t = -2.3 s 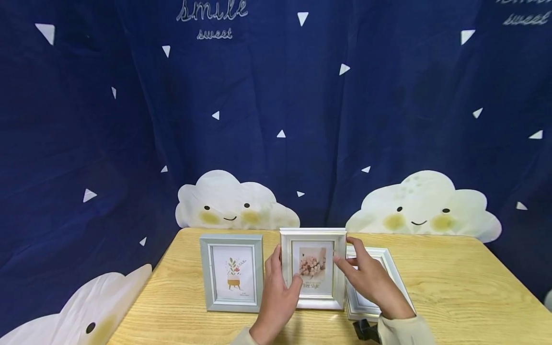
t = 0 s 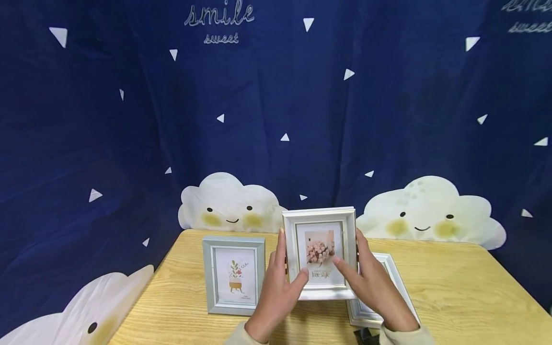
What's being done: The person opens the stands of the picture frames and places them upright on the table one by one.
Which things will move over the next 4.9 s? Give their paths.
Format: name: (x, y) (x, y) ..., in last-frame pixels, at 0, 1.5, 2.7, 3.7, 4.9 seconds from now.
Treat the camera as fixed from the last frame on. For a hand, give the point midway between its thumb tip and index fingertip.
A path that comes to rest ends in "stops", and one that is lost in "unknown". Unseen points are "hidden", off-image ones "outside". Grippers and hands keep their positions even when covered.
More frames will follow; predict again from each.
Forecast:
white picture frame with pink flower photo: (320, 254) (328, 255) (331, 255) (331, 260) (322, 262)
left hand: (296, 248) (308, 256) (298, 289) (286, 261) (300, 258)
right hand: (345, 239) (349, 224) (352, 226) (350, 226) (342, 230)

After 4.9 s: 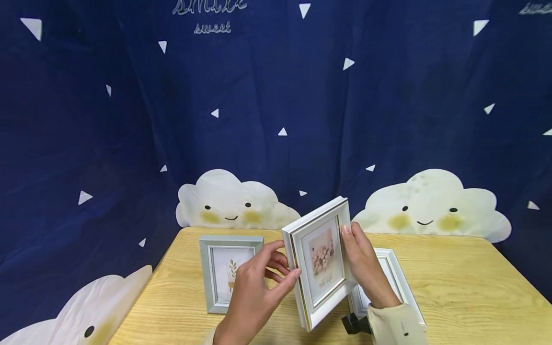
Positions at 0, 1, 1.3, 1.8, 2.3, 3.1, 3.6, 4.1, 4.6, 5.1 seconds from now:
white picture frame with pink flower photo: (322, 263) (317, 268) (316, 270) (312, 274) (312, 279) (310, 282) stops
left hand: (298, 259) (287, 250) (288, 251) (287, 253) (290, 258) (288, 262) (287, 266) (285, 268) (291, 270) (291, 265)
right hand: (343, 228) (333, 238) (332, 240) (329, 241) (327, 247) (324, 249) (324, 250) (328, 240) stops

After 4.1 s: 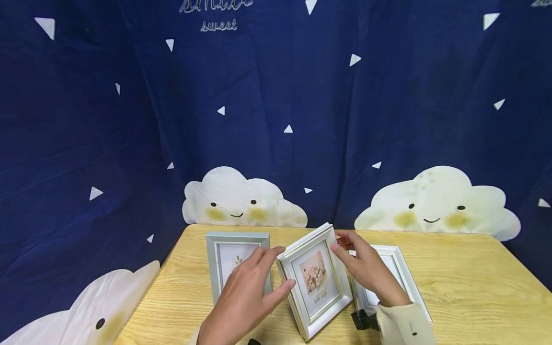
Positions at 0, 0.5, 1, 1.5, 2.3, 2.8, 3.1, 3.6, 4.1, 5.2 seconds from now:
left hand: (291, 264) (297, 266) (298, 262) (295, 253) (297, 250) (299, 252) (301, 253) (302, 255) (319, 252) (398, 262)
right hand: (334, 237) (334, 238) (336, 240) (339, 241) (343, 246) (343, 247) (343, 247) (344, 247) (366, 245) (407, 250)

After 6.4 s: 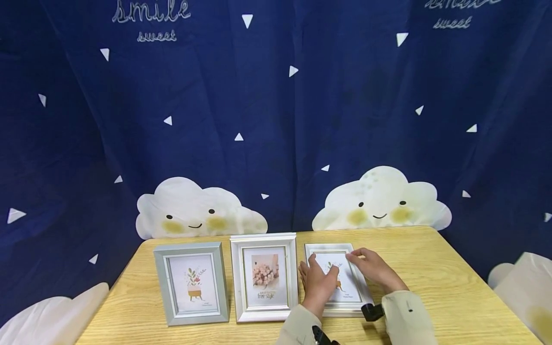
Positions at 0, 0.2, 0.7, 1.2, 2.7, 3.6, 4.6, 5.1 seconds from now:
white picture frame with potted plant print: (336, 277) (336, 277) (336, 277) (339, 273) (351, 271) (350, 273) (352, 269) (352, 260)
right hand: (349, 255) (349, 256) (351, 254) (360, 247) (381, 246) (383, 250) (382, 248) (381, 238)

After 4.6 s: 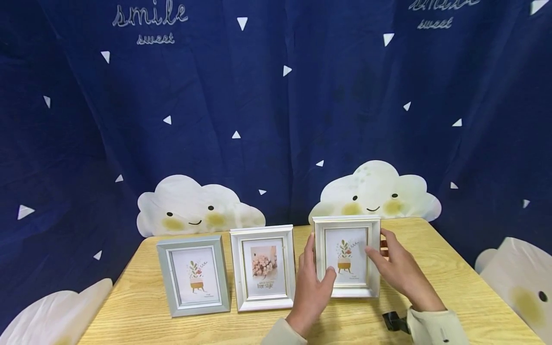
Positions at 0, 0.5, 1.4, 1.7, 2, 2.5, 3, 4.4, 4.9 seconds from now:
white picture frame with potted plant print: (346, 257) (345, 247) (354, 245) (358, 251) (360, 256) (363, 256) (364, 255) (358, 265) (355, 267)
left hand: (323, 249) (320, 242) (327, 245) (332, 249) (337, 253) (335, 250) (330, 275) (317, 260) (320, 261)
right hand: (374, 236) (372, 226) (377, 222) (378, 220) (383, 219) (390, 219) (391, 222) (378, 227) (373, 226)

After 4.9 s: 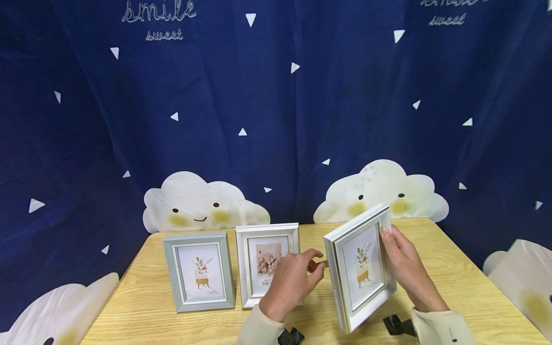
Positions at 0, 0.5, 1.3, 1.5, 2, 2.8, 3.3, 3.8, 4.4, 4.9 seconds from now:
white picture frame with potted plant print: (361, 266) (357, 271) (357, 279) (357, 281) stops
left hand: (326, 260) (327, 268) (332, 288) (335, 290) (337, 292) (326, 276) (332, 266) (336, 270) stops
right hand: (381, 226) (372, 231) (370, 239) (370, 240) (371, 241) (380, 238) (383, 234) stops

